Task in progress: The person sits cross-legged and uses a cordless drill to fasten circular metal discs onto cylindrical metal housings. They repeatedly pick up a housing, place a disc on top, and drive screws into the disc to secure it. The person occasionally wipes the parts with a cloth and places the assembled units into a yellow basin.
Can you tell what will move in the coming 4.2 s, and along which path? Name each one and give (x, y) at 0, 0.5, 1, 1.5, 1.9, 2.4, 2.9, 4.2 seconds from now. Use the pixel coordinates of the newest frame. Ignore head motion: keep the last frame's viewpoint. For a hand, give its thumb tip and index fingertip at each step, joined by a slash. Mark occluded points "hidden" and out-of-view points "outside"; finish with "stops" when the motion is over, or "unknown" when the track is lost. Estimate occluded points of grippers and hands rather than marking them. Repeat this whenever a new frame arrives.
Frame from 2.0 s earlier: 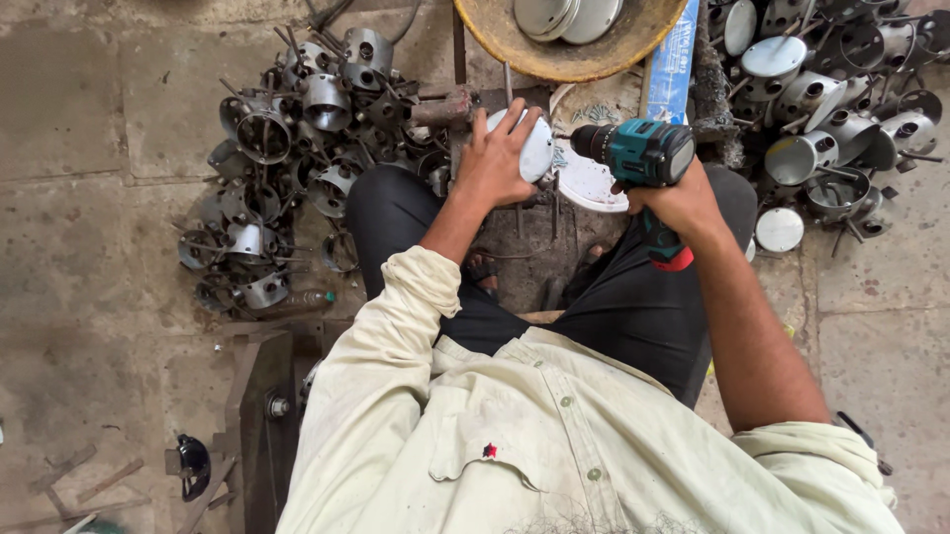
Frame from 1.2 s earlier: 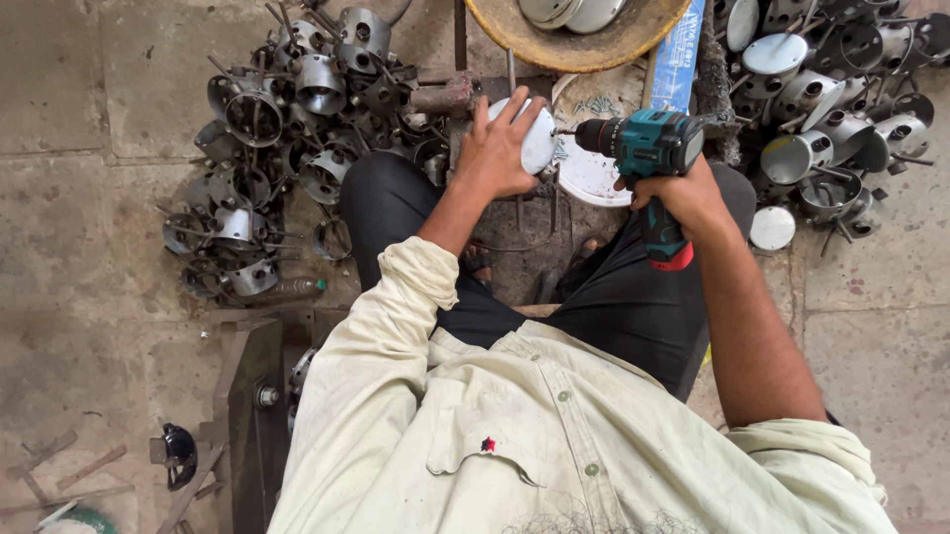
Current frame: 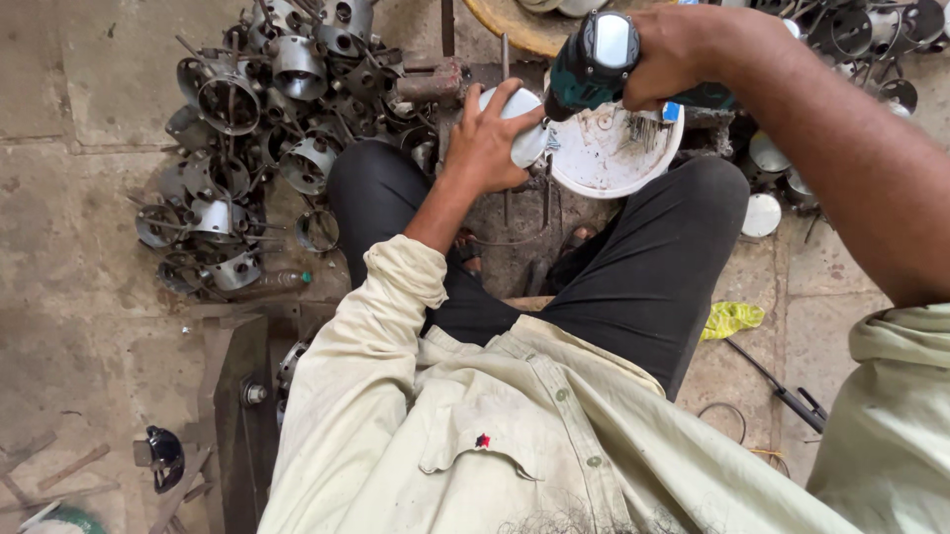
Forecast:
teal cordless drill: (597, 62) (581, 86) (583, 79) (595, 80) (586, 80) (594, 76) (672, 341) (611, 361)
metal housing with disc attached: (515, 128) (515, 130) (512, 128) (512, 125) (510, 123) (511, 117) (518, 132) (572, 292)
left hand: (514, 178)/(545, 115) (511, 175)/(539, 126) (510, 176)/(539, 125) (512, 177)/(541, 119) (511, 175)/(540, 121) (512, 171)/(541, 109) (521, 177)/(503, 72) (550, 281)/(583, 197)
right hand: (640, 101)/(623, 67) (637, 98)/(642, 77) (637, 106)/(637, 73) (641, 104)/(627, 52) (642, 105)/(630, 65) (636, 105)/(619, 66) (700, 370)/(672, 327) (704, 335)/(702, 308)

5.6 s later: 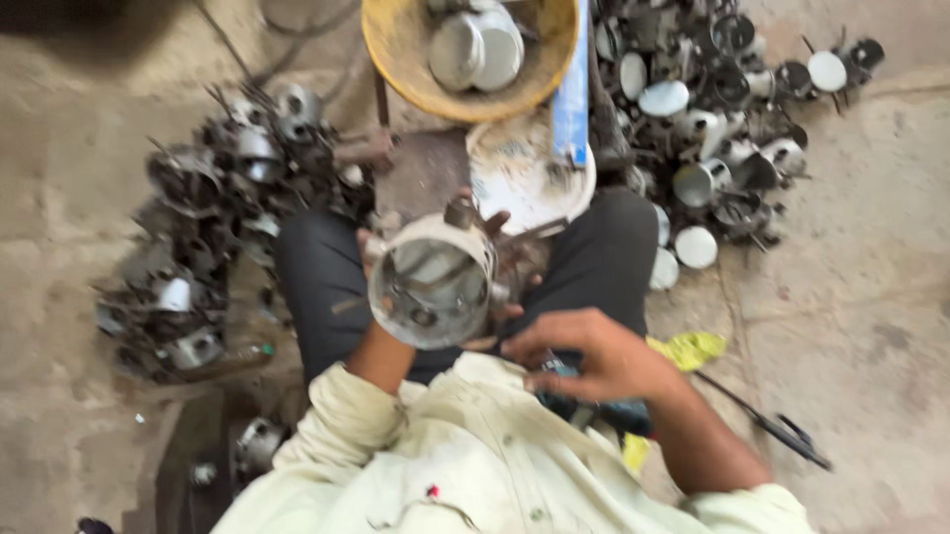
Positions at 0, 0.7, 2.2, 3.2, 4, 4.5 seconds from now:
metal housing with disc attached: (433, 282) (532, 300) hidden hidden hidden hidden
cylindrical metal housing with rods: hidden hidden hidden (343, 364) (247, 229) (456, 171)
left hand: (453, 273)/(544, 219) (487, 304)/(548, 255) (324, 390)/(309, 390) (385, 384)/(380, 377) (302, 264)/(278, 256) (478, 249)/(478, 220)
right hand: (536, 384)/(516, 351) (602, 350)/(597, 288) (723, 239)/(719, 234) (707, 270)/(705, 256) (700, 273)/(696, 253) (690, 309)/(685, 286)

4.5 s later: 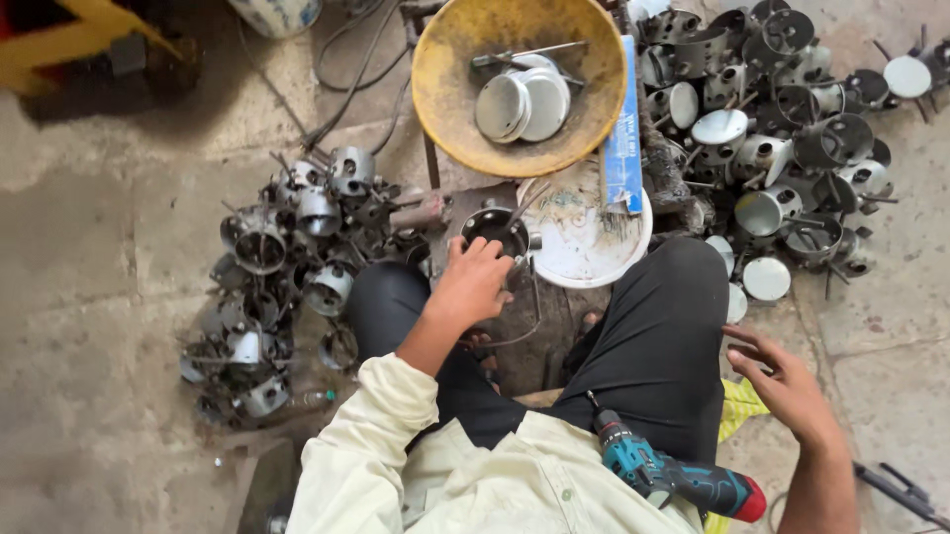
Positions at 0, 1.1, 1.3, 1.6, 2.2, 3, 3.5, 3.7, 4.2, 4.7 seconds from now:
teal cordless drill: (646, 464) (646, 464) (646, 464) (646, 464) (646, 464) (646, 464) (646, 464) (646, 464) (621, 443) (683, 407)
round metal disc: (502, 107) (492, 91) (523, 179) (635, 268) (631, 300) (571, 283) (488, 228) (486, 222) (476, 221) (479, 234)
yellow striped cloth: (739, 403) (815, 415) (863, 356) (743, 373) (672, 344) (756, 323) (745, 382) stops
left hand: (508, 291)/(509, 262) (476, 82)/(487, 68) (475, 143)/(530, 137) (589, 225)/(653, 236) (606, 258)/(662, 265) (535, 242)/(546, 240) (496, 212)/(468, 182) (514, 258)/(495, 188) (511, 276)/(514, 216) (576, 233)/(578, 230)
right hand: (731, 357)/(725, 330) (753, 381)/(756, 367) (759, 345)/(761, 320) (772, 330)/(769, 285) (626, 317)/(627, 291) (817, 340)/(818, 315) (773, 347)/(787, 324) (682, 404)/(688, 333) (647, 485)/(604, 396) (673, 440)/(676, 405)

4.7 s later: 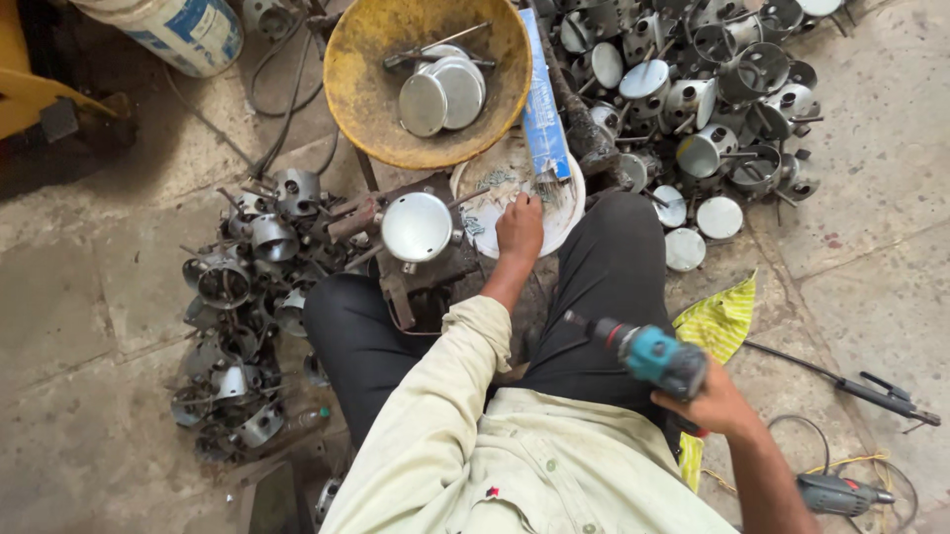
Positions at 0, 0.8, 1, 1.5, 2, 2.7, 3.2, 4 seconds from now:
teal cordless drill: (661, 360) (566, 315) (556, 320) (567, 323) (565, 316) (532, 221) (528, 233) (497, 259)
round metal disc: (416, 227) (416, 227) (416, 227) (416, 227) (416, 227) (425, 222) (430, 223) (434, 234)
small screw: hidden (477, 255) (476, 255) (475, 257) (498, 251) (467, 194) (473, 204) (442, 215)
left hand: (534, 209)/(536, 206) (460, 248)/(468, 238) (456, 253)/(467, 246) (459, 253)/(471, 248) (493, 252)/(497, 241) (469, 260)/(413, 196) (471, 271)/(428, 204) (479, 268)/(424, 213)
right hand: (655, 395)/(653, 360) (550, 349)/(541, 302) (544, 355)/(530, 306) (540, 343)/(537, 314) (556, 346)/(541, 313) (547, 263)/(541, 235) (537, 275)/(542, 257) (520, 284)/(528, 271)

